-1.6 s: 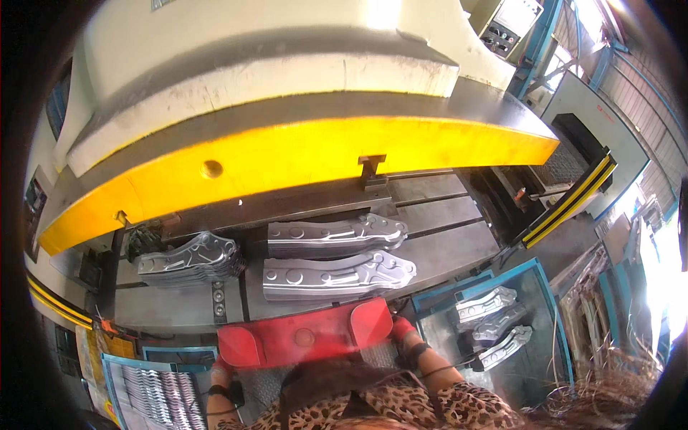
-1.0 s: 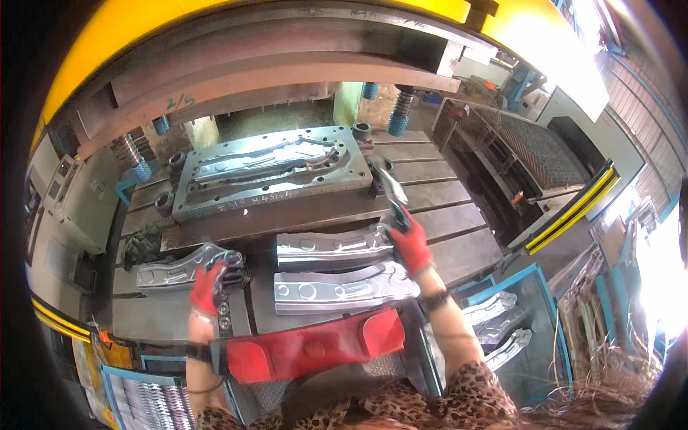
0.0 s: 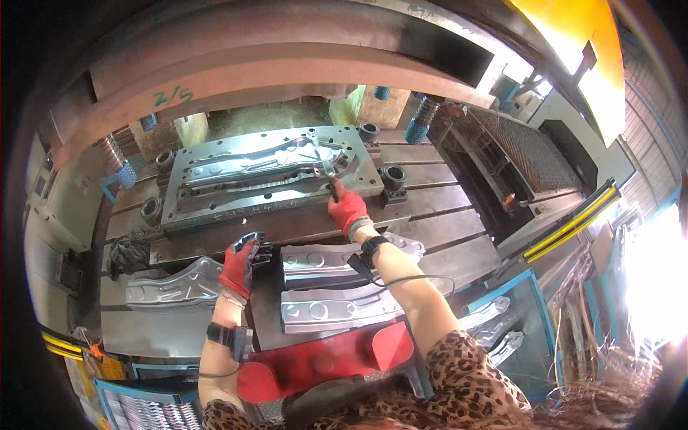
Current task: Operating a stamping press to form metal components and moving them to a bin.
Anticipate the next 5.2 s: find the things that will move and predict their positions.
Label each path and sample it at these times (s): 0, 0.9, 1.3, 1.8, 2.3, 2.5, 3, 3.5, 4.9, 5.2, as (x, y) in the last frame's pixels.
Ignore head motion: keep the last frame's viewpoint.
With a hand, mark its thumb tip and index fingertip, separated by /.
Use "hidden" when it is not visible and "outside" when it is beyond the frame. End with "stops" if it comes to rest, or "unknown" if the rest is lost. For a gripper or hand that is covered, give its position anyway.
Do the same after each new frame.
metal gripping pliers: (329, 183) (331, 183) (366, 262) (275, 291) (255, 289) (364, 283) (435, 323) (377, 217) (367, 200) (459, 320)
curved stamped metal part: (263, 162) (259, 161) (261, 214) (175, 305) (183, 281) stops
curved stamped metal part: (347, 306) (347, 306) (347, 306) (347, 306) (347, 306) (347, 306) (363, 298) (288, 198) (263, 157) (263, 157)
left hand: (253, 241)/(261, 239) (236, 226)/(246, 225) (256, 227)/(259, 217) (169, 294)/(180, 293) (168, 289)/(175, 295) (164, 296)/(177, 301) (282, 313)/(275, 307) (194, 225)/(196, 227) (164, 292)/(165, 286) (231, 386)/(223, 378)
right hand: (332, 200)/(336, 177) (329, 206)/(336, 180) (371, 290)/(372, 264) (301, 317)/(288, 292) (284, 315)/(273, 292) (380, 328)/(377, 299) (435, 361)/(442, 338) (386, 257)/(387, 232) (388, 245)/(386, 218) (444, 337)/(452, 323)

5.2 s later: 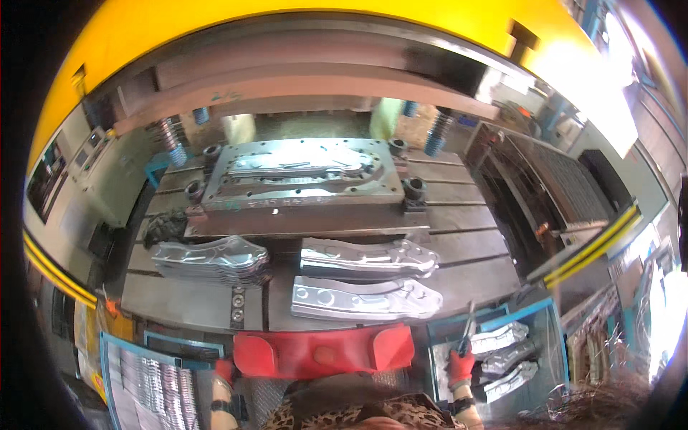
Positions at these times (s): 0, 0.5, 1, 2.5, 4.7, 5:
metal gripping pliers: (467, 335) hidden hidden (416, 210) (295, 267) (434, 312)
curved stamped metal part: (301, 160) (301, 160) (301, 160) (301, 160) (213, 252) (213, 251)
left hand: (234, 364)/(229, 356) (247, 366)/(244, 356) (246, 360)/(241, 353) (212, 243)/(225, 237) (194, 261)/(194, 263) (249, 293)/(251, 294)
right hand: (449, 350)/(460, 338) (400, 353)/(403, 349) (401, 352)/(403, 352) (409, 240)/(417, 219) (321, 294)/(319, 286) (421, 345)/(434, 326)

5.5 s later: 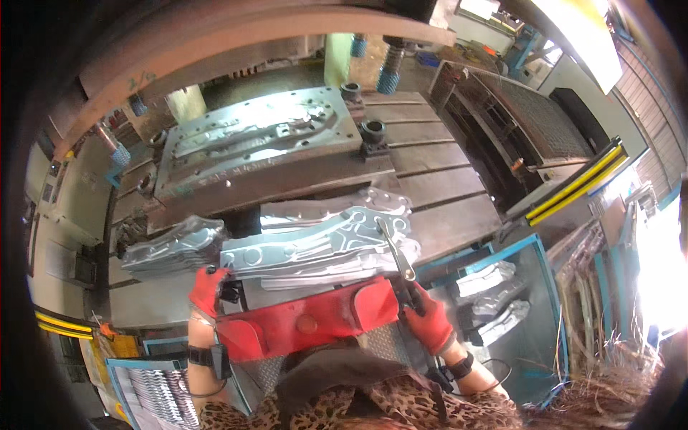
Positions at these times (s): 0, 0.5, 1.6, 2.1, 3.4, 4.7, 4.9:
metal gripping pliers: (401, 263) (308, 132) (435, 302) hidden (444, 288) (309, 142) (327, 169)
curved stamped metal part: (314, 243) (253, 135) (249, 122) (249, 122) (249, 122) (248, 131) (247, 144)
left hand: (222, 265)/(223, 264) (163, 159)/(169, 158) (234, 361)/(231, 349) (236, 350)/(233, 337) (197, 335)/(193, 335) (222, 159)/(231, 164) (226, 163)/(235, 164)
right hand: (405, 306)/(412, 279) (314, 156)/(317, 139) (424, 311)/(430, 300) (385, 307)/(388, 304) (429, 294)/(433, 288) (314, 164)/(315, 142) (338, 206)/(338, 184)

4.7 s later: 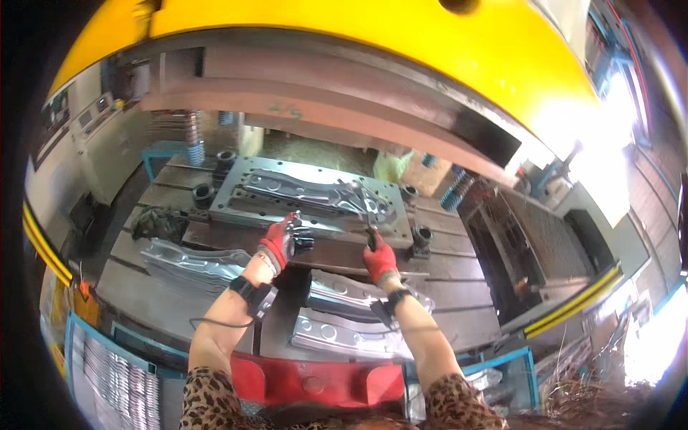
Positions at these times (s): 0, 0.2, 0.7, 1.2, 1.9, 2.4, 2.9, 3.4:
metal gripping pliers: (370, 229) (384, 259) (365, 325) (283, 284) (424, 354) (439, 370) (400, 240) (382, 222)
curved stamped metal part: (314, 195) (314, 208) (270, 277) (213, 264) (224, 262) stops
curved stamped metal part: (357, 338) (357, 338) (357, 338) (357, 338) (357, 338) (348, 328) (315, 209) (313, 191)
left hand: (295, 213)/(301, 222) (295, 218)/(303, 223) (227, 269)/(232, 269) (196, 261)/(194, 271) (229, 308)/(231, 305) (271, 323)/(269, 324) (241, 201)/(242, 205) (248, 193)/(250, 197)
right hand: (368, 250)/(374, 230) (384, 293)/(388, 274) (371, 347)/(366, 324) (294, 299)/(289, 282) (413, 380)/(425, 358) (430, 401)/(441, 380) (395, 267)/(402, 250) (383, 247)/(384, 233)

